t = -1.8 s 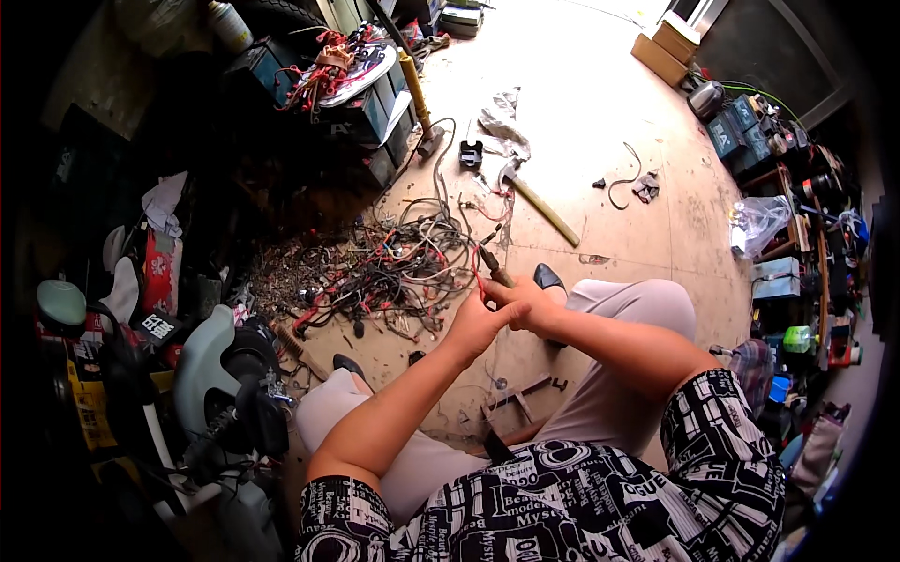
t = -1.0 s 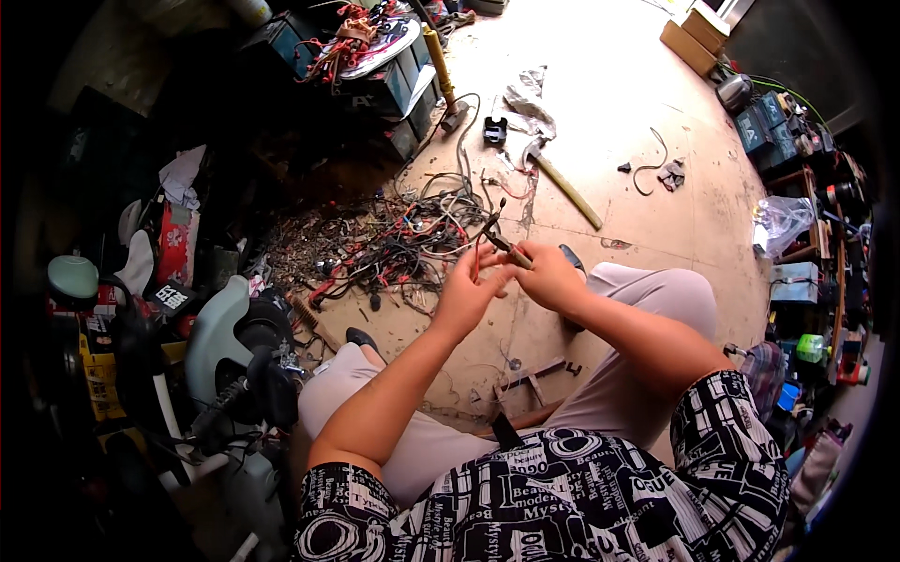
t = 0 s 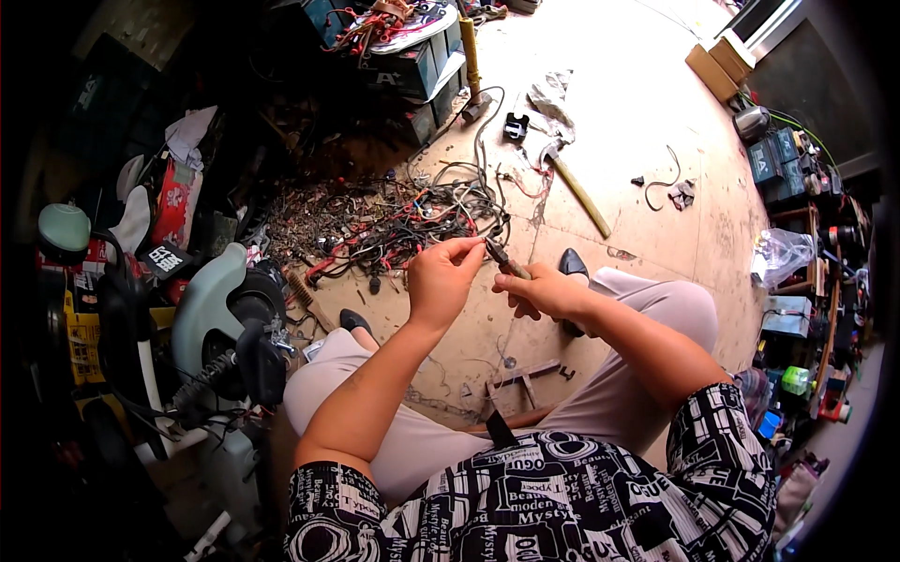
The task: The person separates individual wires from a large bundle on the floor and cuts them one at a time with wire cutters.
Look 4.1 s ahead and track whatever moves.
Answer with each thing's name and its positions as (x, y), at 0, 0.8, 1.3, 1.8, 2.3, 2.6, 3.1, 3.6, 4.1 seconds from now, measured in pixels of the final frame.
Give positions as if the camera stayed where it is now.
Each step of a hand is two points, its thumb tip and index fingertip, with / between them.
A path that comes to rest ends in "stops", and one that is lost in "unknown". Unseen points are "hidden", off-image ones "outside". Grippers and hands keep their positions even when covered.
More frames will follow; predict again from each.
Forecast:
wire cutters: (508, 263) (513, 235) (520, 248) (521, 245) (522, 263) (519, 261) (523, 261) (525, 260) (532, 240)
short red wire with end terminals: (471, 246) (497, 241) (503, 251) (500, 247) (489, 237) (487, 236) (481, 251) (484, 251) (503, 243)
left hand: (480, 246)/(478, 240) (552, 281)/(542, 260) (552, 280)/(538, 263) (547, 276)/(530, 269) (498, 238)/(497, 235) (495, 237)/(494, 236) (496, 236)/(495, 243) (496, 234)/(498, 242) (531, 255)/(528, 260)
right hand: (498, 281)/(500, 295) (502, 255)/(510, 279) (504, 277)/(505, 275) (506, 267)/(510, 282) (510, 276)/(516, 302) (510, 273)/(501, 295) (510, 273)/(523, 293) (514, 271)/(529, 285) (519, 255)/(521, 277)

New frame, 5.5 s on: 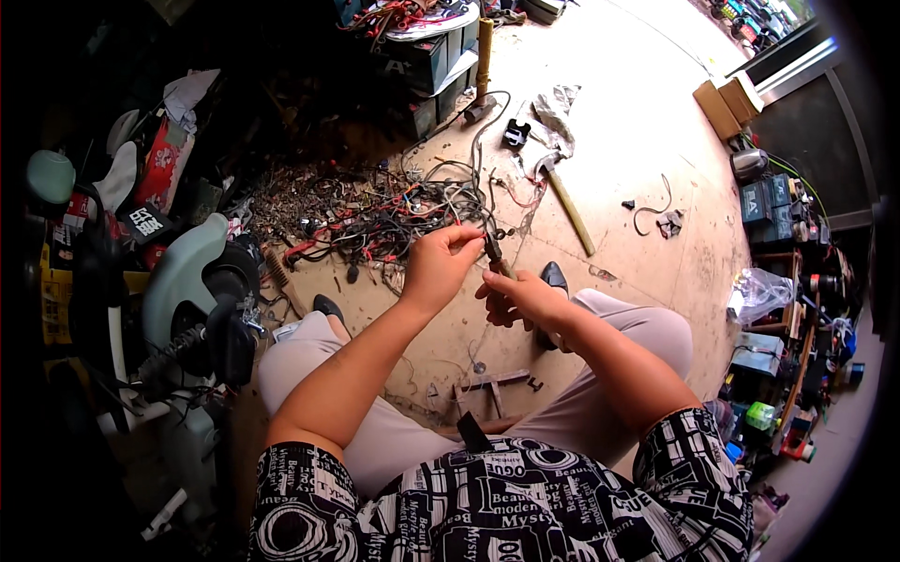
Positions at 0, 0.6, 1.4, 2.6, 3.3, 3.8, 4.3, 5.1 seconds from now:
wire cutters: (499, 264) (497, 263) (503, 263) (507, 240) (496, 248) (491, 247) stops
short red wire with end terminals: (470, 240) (468, 238) (472, 241) (489, 246) (482, 258) (455, 220) stops
left hand: (481, 240)/(480, 235) (474, 235)/(473, 235) (481, 243)/(480, 242) (534, 282)/(518, 278) (526, 286)/(511, 280) (465, 225)/(467, 223) (454, 232)/(454, 225) (460, 225)/(461, 221)
right hand: (487, 273)/(486, 299) (484, 275)/(486, 296) (490, 271)/(507, 297) (494, 248)/(501, 280) (482, 263)/(483, 279) (481, 262)/(489, 278) (476, 267)/(481, 271) (474, 266)/(475, 288)

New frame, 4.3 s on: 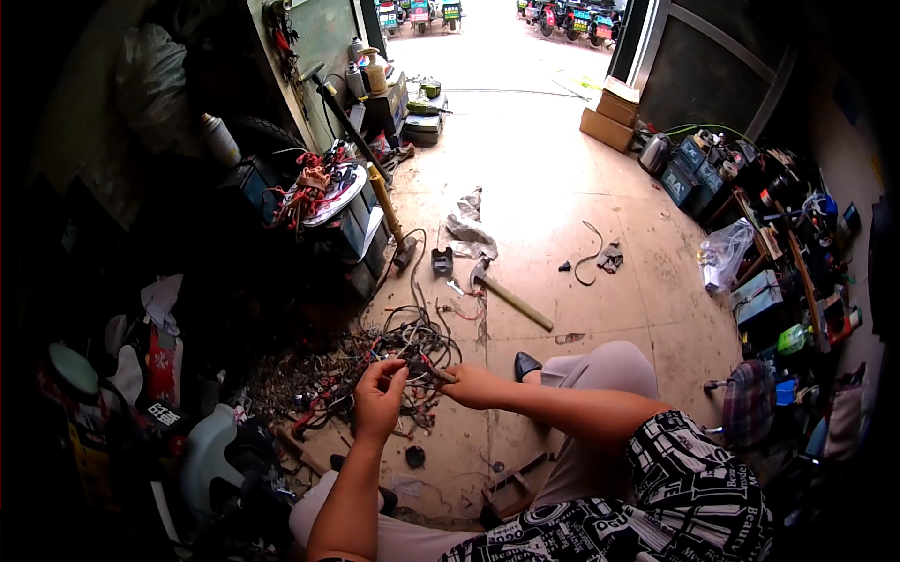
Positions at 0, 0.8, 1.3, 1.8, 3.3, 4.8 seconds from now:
short red wire with end terminals: (398, 365) (398, 365) (399, 366) (400, 366) (440, 392) (414, 381)
left hand: (403, 371)/(402, 365) (402, 365)/(403, 361) (401, 366)/(404, 366) (403, 366)/(404, 365) (472, 381)/(459, 377) (409, 363)/(423, 368)

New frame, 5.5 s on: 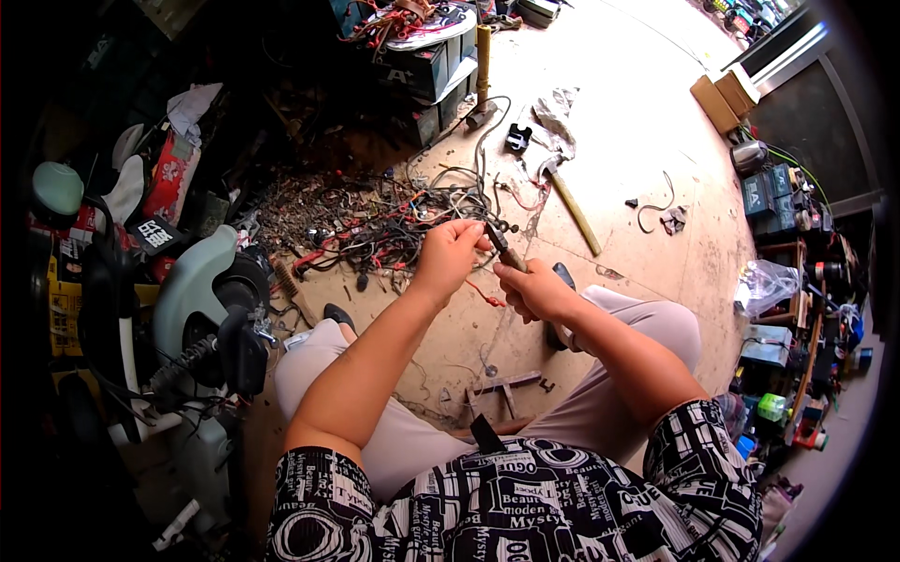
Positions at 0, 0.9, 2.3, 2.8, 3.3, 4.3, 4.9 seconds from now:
wire cutters: (508, 254) (526, 230) (482, 262) (481, 260) (496, 240) (506, 231) (526, 231)
short red wire with end terminals: (471, 274) (487, 263) (447, 237) (447, 235) (463, 235) (490, 233) (498, 213)
left hand: (479, 224)/(489, 234) (470, 248)/(480, 211) (446, 241)/(447, 239) (445, 240)/(445, 241) (487, 249)/(485, 259) (534, 274)/(521, 254) (504, 237)/(491, 217)
right hand: (495, 267)/(511, 294) (507, 251)/(506, 253) (470, 277)/(466, 272) (471, 278)/(477, 287) (473, 249)/(475, 262) (490, 240)/(494, 257) (512, 242)/(514, 257)

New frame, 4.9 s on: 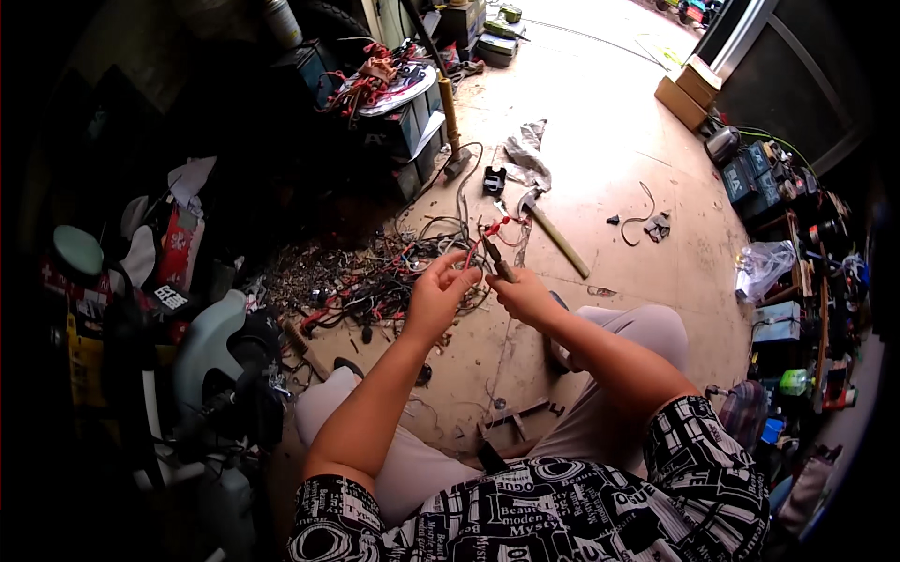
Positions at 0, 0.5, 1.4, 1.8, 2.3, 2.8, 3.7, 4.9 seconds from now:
wire cutters: (501, 266) (487, 282) (485, 283) (484, 282) (486, 283) (490, 281) (471, 268) (477, 260)
short red wire with end terminals: (471, 254) (461, 259) (458, 261) (455, 260) (456, 263) (461, 262) (452, 263) (450, 252)
left hand: (477, 275)/(466, 259) (460, 266)/(463, 261) unknown
right hand: (488, 278)/(494, 292) (478, 294)/(494, 309) (477, 300)/(490, 310) (479, 300)/(491, 311) (477, 298)/(493, 314) (479, 291)/(489, 307) (456, 272)/(468, 296) (464, 275)/(466, 283)

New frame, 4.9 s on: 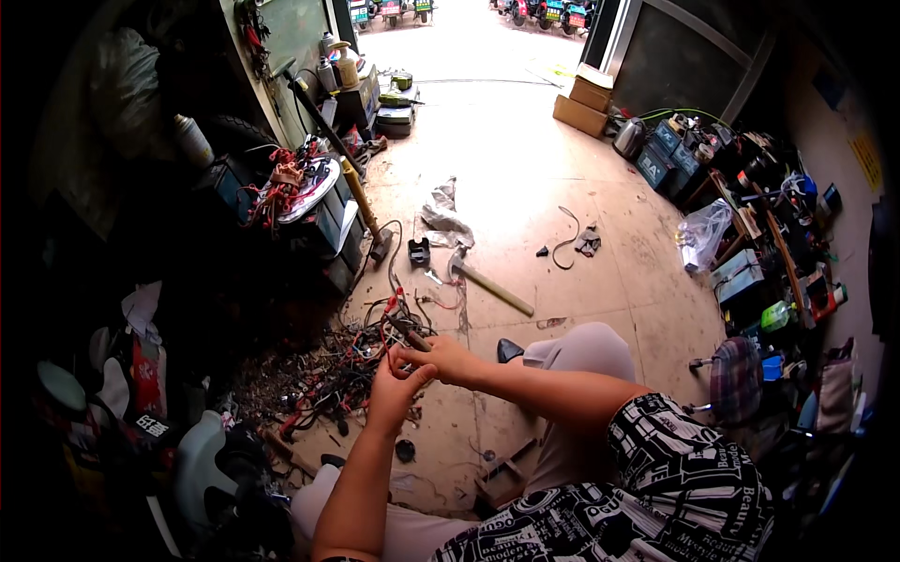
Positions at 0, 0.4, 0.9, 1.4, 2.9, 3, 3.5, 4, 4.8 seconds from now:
wire cutters: (413, 337) (412, 340) (406, 355) (408, 359) (410, 366) (411, 366) (413, 367) (409, 356) (396, 325)
short red wire with end terminals: (387, 337) (393, 348) (388, 361) (372, 353) (374, 363) (372, 364) (374, 364) (389, 351) (383, 350)
left hand: (432, 369)/(411, 344) (451, 372)/(432, 355) (439, 385)/(418, 363) (370, 369)/(368, 361) (371, 361)/(375, 361) (368, 362)/(374, 364) (370, 363)/(377, 367) (402, 360)/(403, 354) (437, 366)/(413, 338)
right hand: (404, 354)/(411, 360) (398, 354)/(414, 371) (399, 371)/(403, 379) (403, 377)/(427, 389) (405, 384)/(428, 387) (405, 384)/(428, 387) (408, 383)/(431, 386) (405, 371)/(427, 377) (384, 343)/(398, 360)

